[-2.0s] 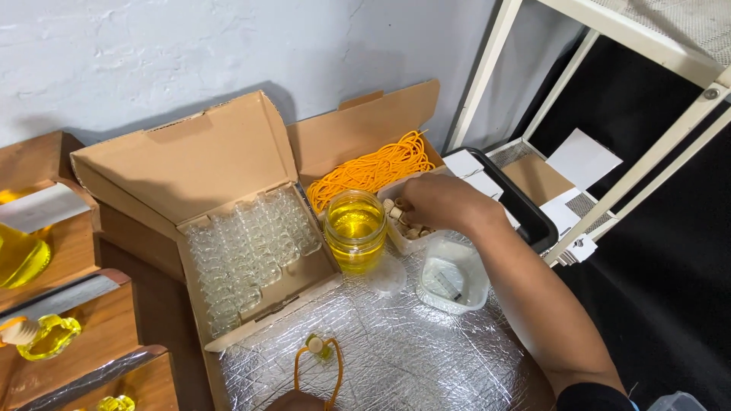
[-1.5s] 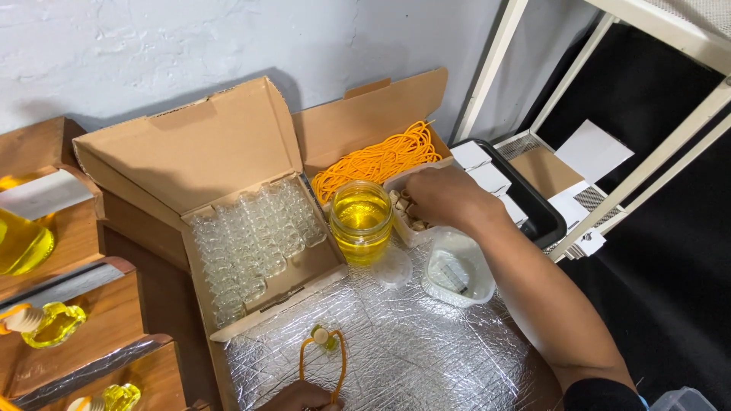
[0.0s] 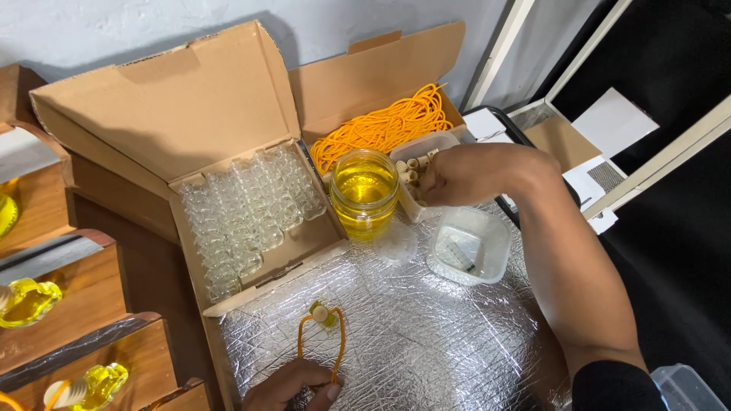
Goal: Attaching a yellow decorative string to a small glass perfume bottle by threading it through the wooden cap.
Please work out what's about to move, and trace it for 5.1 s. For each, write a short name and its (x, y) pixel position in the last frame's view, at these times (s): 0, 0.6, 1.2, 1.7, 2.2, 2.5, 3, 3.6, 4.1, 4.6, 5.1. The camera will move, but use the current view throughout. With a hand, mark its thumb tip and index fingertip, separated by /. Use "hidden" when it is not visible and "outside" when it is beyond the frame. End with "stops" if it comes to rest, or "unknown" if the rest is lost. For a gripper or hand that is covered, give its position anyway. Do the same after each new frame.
clear square plastic container: (469, 245) (469, 245) (469, 245) (469, 245) (469, 245) (469, 245) (469, 245) (468, 229) stops
left hand: (336, 381)/(341, 381) (339, 385)/(341, 385) (338, 387)/(343, 386) (338, 387)/(343, 388) (337, 389)/(341, 390) (339, 390)/(340, 388) (341, 392)/(345, 388) (342, 394)/(346, 392) (340, 391)/(344, 390) (323, 373)/(325, 381) (327, 377)/(330, 380)
right hand: (430, 196)/(453, 196) (439, 196)/(448, 197) (451, 198)/(449, 216) (443, 222)/(460, 221) (435, 223)/(434, 224) (432, 192)/(431, 198) (535, 299)/(512, 266) (482, 268)/(479, 244) (475, 305)/(468, 281) (346, 339)/(330, 323) (349, 356)/(331, 347)

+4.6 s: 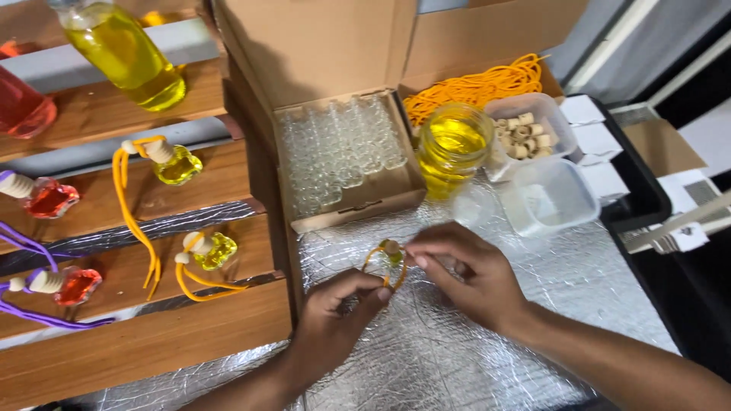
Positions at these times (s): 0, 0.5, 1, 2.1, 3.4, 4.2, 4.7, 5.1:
small round wooden bead: hidden hidden (396, 293) (394, 294) hidden hidden (385, 282) (386, 275)
left hand: (388, 292)/(387, 300) (391, 296)/(392, 300) (395, 303)/(396, 306) (395, 305)/(393, 304) (393, 300)/(395, 289) (399, 306)/(395, 300) (389, 291)/(387, 280) (386, 283)/(387, 274)
right hand: (418, 264)/(407, 247) (411, 286)/(398, 273) (405, 297)/(393, 284) (401, 303)/(392, 287) (399, 305)/(393, 295) (417, 317)/(409, 305) (417, 353)/(423, 350) (416, 404)/(438, 396)

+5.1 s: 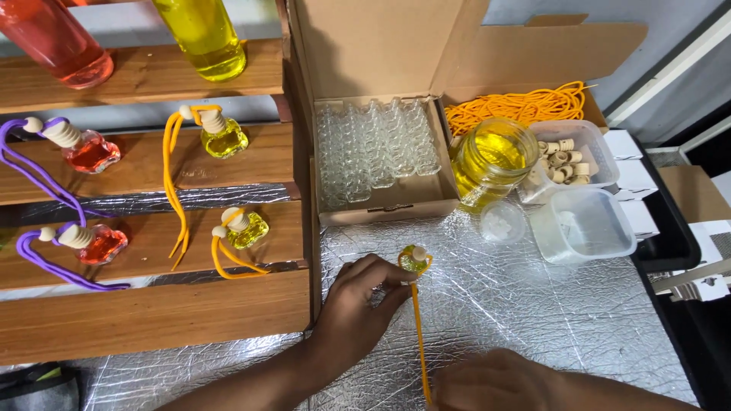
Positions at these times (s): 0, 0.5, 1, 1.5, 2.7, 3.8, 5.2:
small yellow perfume bottle with wooden cap and orange-yellow cord: (415, 259) (416, 257) (416, 256) (413, 263) (405, 292) (402, 291) (409, 295)
small round wooden bead: (411, 281) (416, 279) (418, 275) (420, 273) hidden (427, 309) (424, 304)
left hand: (410, 289)/(413, 279) (412, 288)/(415, 279) (413, 282)/(415, 279) (416, 282)/(419, 273) (399, 293)/(413, 291) (393, 295)/(411, 290) (405, 302)/(419, 294)
right hand: outside (434, 309)/(429, 321) (414, 322)/(418, 335) (410, 358)/(406, 366) (424, 310)/(423, 330) (438, 314)/(432, 331) (429, 307)/(429, 320)

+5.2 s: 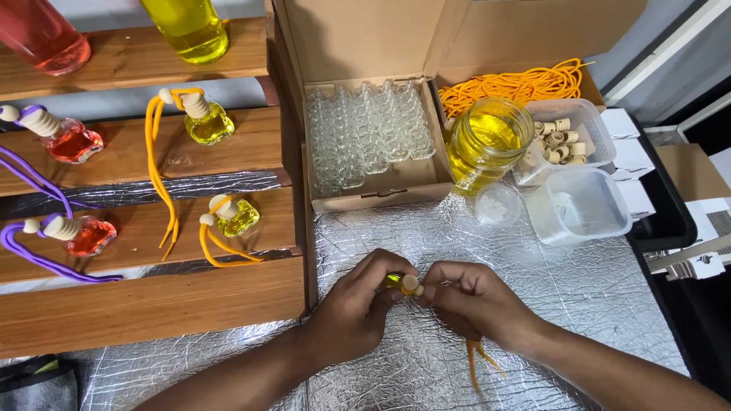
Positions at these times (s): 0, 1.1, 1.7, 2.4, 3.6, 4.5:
small yellow perfume bottle with wooden cap and orange-yellow cord: (403, 282) (409, 284) (426, 246) (420, 247) (421, 235) (418, 236)
small round wooden bead: (419, 290) (415, 297) (406, 246) (404, 240) (410, 228) (408, 233)
left hand: (399, 289)/(412, 281) (411, 288)/(420, 274) (387, 254)/(387, 229) (372, 272)/(385, 265) (407, 286)/(405, 234) (408, 286)/(405, 237)
right hand: (424, 293)/(424, 305) (422, 294)/(409, 296) (430, 263)/(427, 242) (429, 265)/(426, 242) (436, 248)/(430, 221) (436, 242)/(425, 222)

